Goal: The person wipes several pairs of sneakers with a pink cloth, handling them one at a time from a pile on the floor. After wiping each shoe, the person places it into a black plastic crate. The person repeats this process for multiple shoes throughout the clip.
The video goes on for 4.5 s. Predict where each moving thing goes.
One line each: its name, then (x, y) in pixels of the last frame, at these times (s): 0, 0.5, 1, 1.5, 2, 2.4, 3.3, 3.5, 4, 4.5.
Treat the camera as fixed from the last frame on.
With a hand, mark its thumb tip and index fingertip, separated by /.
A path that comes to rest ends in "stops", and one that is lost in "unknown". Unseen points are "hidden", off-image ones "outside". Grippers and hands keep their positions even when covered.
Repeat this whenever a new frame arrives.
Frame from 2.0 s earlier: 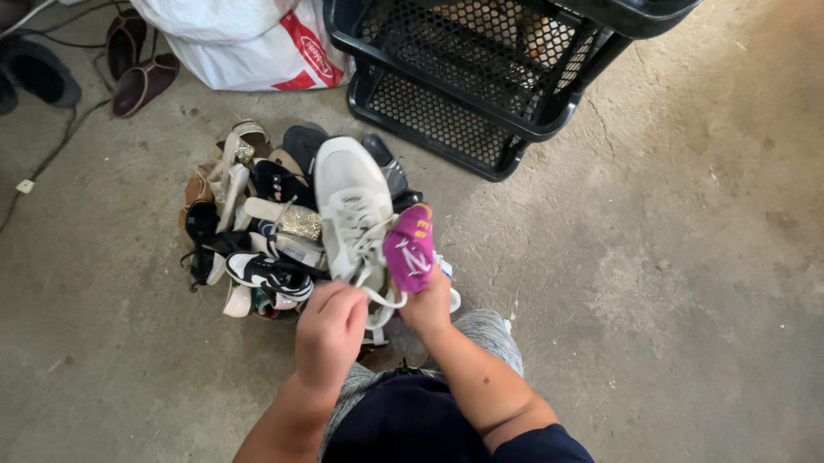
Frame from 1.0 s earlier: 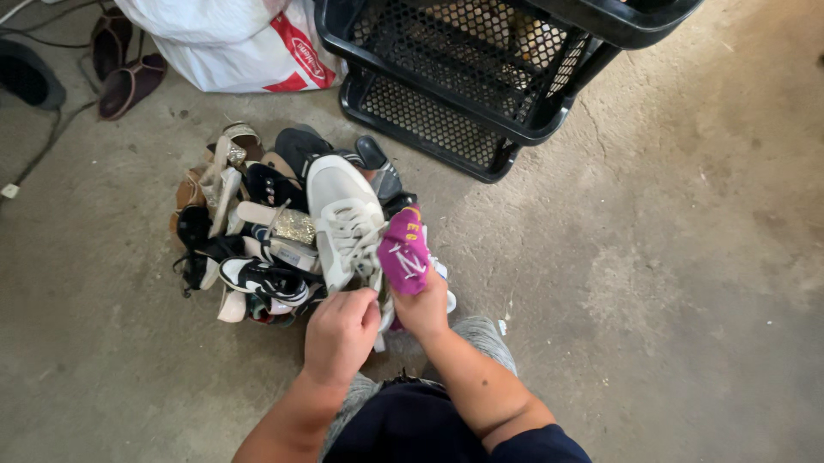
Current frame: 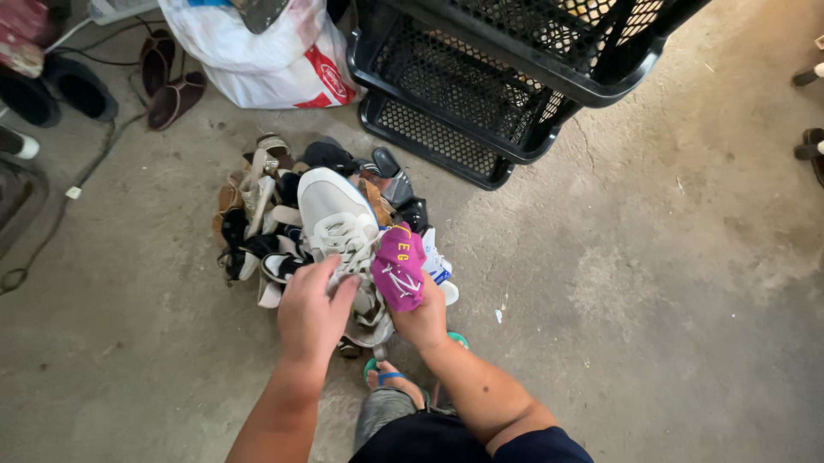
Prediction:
white Fila sneaker: (344, 244) (316, 272) (325, 277) (392, 242) (450, 196) (440, 200) (382, 201) (379, 208) (383, 209) (401, 208)
pink cloth with lettering: (399, 268) (380, 286) (392, 286) (456, 242) (510, 198) (512, 205) (452, 228) (444, 234) (450, 232) (470, 224)
left hand: (351, 281)/(337, 264) (320, 361)/(320, 353) (338, 350)/(332, 336) (414, 324)/(411, 312) (421, 303)/(422, 293) (479, 285)/(483, 278) (386, 272)/(392, 260) (385, 265)/(383, 258) (394, 266)/(393, 251) (408, 307)/(380, 280)
right hand: (382, 288)/(390, 266) (363, 308)/(372, 283) (373, 311)/(388, 281) (439, 268)/(450, 238) (494, 224)/(505, 192) (498, 230)/(507, 201) (434, 252)/(445, 224) (427, 259)/(442, 230) (432, 256)/(444, 228) (449, 246)/(465, 217)

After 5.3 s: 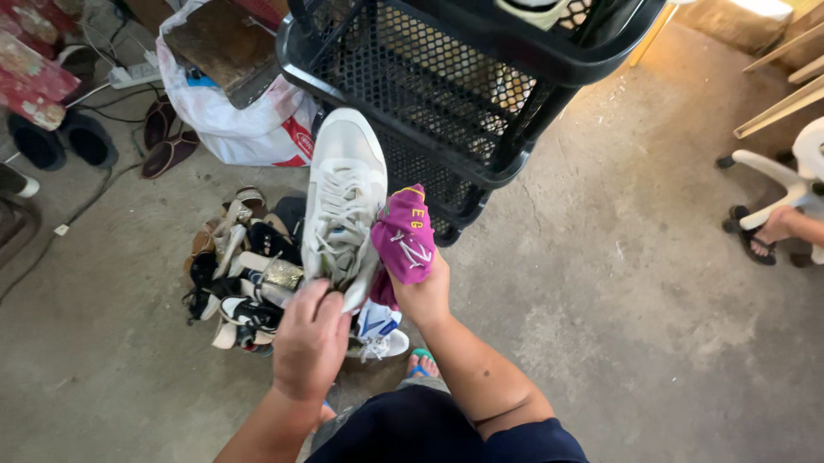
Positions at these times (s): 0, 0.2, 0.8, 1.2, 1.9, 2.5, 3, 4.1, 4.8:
white Fila sneaker: (345, 210) (350, 197) (357, 194) (333, 178) (254, 166) (265, 125) (322, 10) outside outside
pink cloth with lettering: (404, 235) (422, 223) (431, 208) (410, 197) (352, 200) (384, 170) (448, 98) outside outside
left hand: (346, 314)/(339, 296) (352, 303)/(342, 285) (352, 301)/(340, 282) (313, 290)/(302, 268) (229, 282)/(206, 257) (240, 264)/(212, 235) (284, 181)/(252, 136) outside outside
right hand: (385, 255)/(396, 231) (405, 238)/(417, 212) (414, 222)/(424, 194) (386, 213)/(410, 177) (335, 217)/(360, 171) (373, 190)/(400, 140) (415, 119)/(472, 51) outside outside

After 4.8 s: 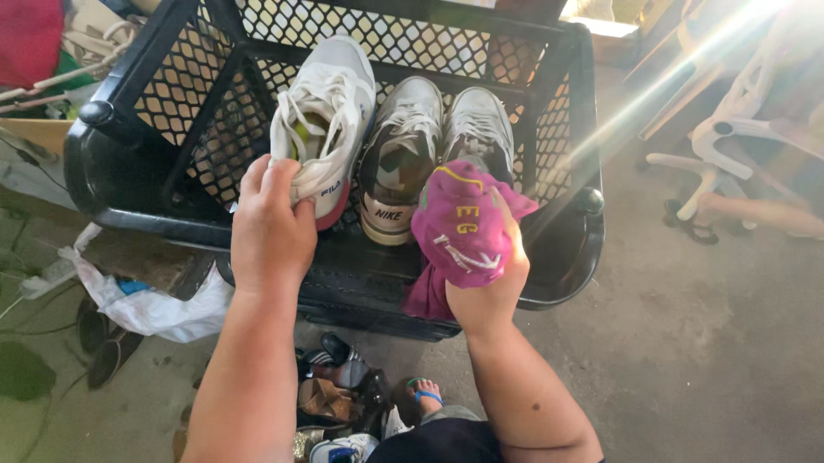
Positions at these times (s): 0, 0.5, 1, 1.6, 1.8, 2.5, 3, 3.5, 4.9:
white Fila sneaker: (323, 129) (325, 140) (323, 144) (312, 157) (312, 157) hidden hidden hidden hidden
pink cloth with lettering: (463, 231) (464, 230) (463, 235) (433, 274) (392, 323) outside outside outside outside
left hand: (304, 199)/(292, 165) (302, 202)/(294, 166) (306, 212)/(292, 164) (298, 263)/(282, 237) (292, 320)/(280, 298) outside outside outside outside
right hand: (441, 232)/(484, 188) (443, 231)/(489, 187) (440, 237)/(490, 194) (464, 268)/(457, 231) (413, 335)/(424, 311) outside outside outside outside

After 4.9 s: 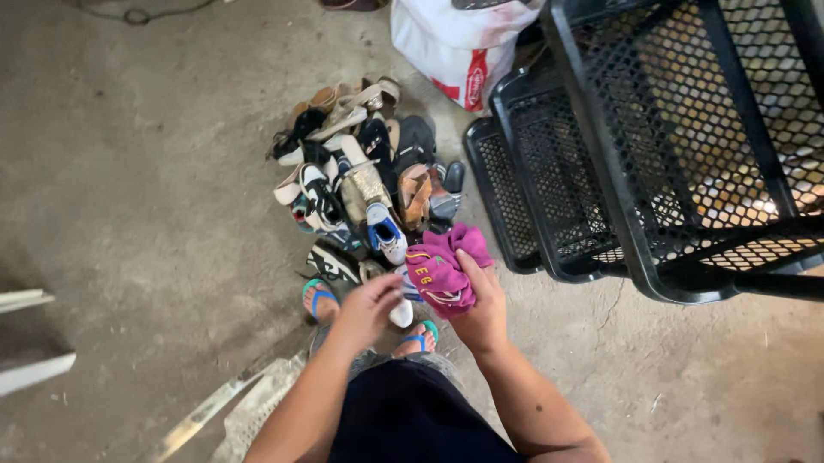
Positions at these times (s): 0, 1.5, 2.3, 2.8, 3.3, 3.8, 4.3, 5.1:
pink cloth with lettering: (447, 269) (413, 276) (458, 322) (431, 327) (454, 335) (430, 282) (416, 267) (414, 213)
left hand: (399, 294)/(403, 279) (392, 281)/(409, 270) (336, 238)/(342, 229) (362, 278)/(373, 270) (347, 250)/(354, 243) (378, 263)/(387, 254) (385, 253)/(390, 254) (368, 233)/(372, 232)
right hand: (438, 285)/(460, 250) (401, 287)/(425, 273) (446, 325)/(480, 321) (428, 334)/(448, 327) (453, 339)/(484, 341) (430, 292)/(448, 284) (413, 275)/(427, 265) (411, 222)/(428, 214)

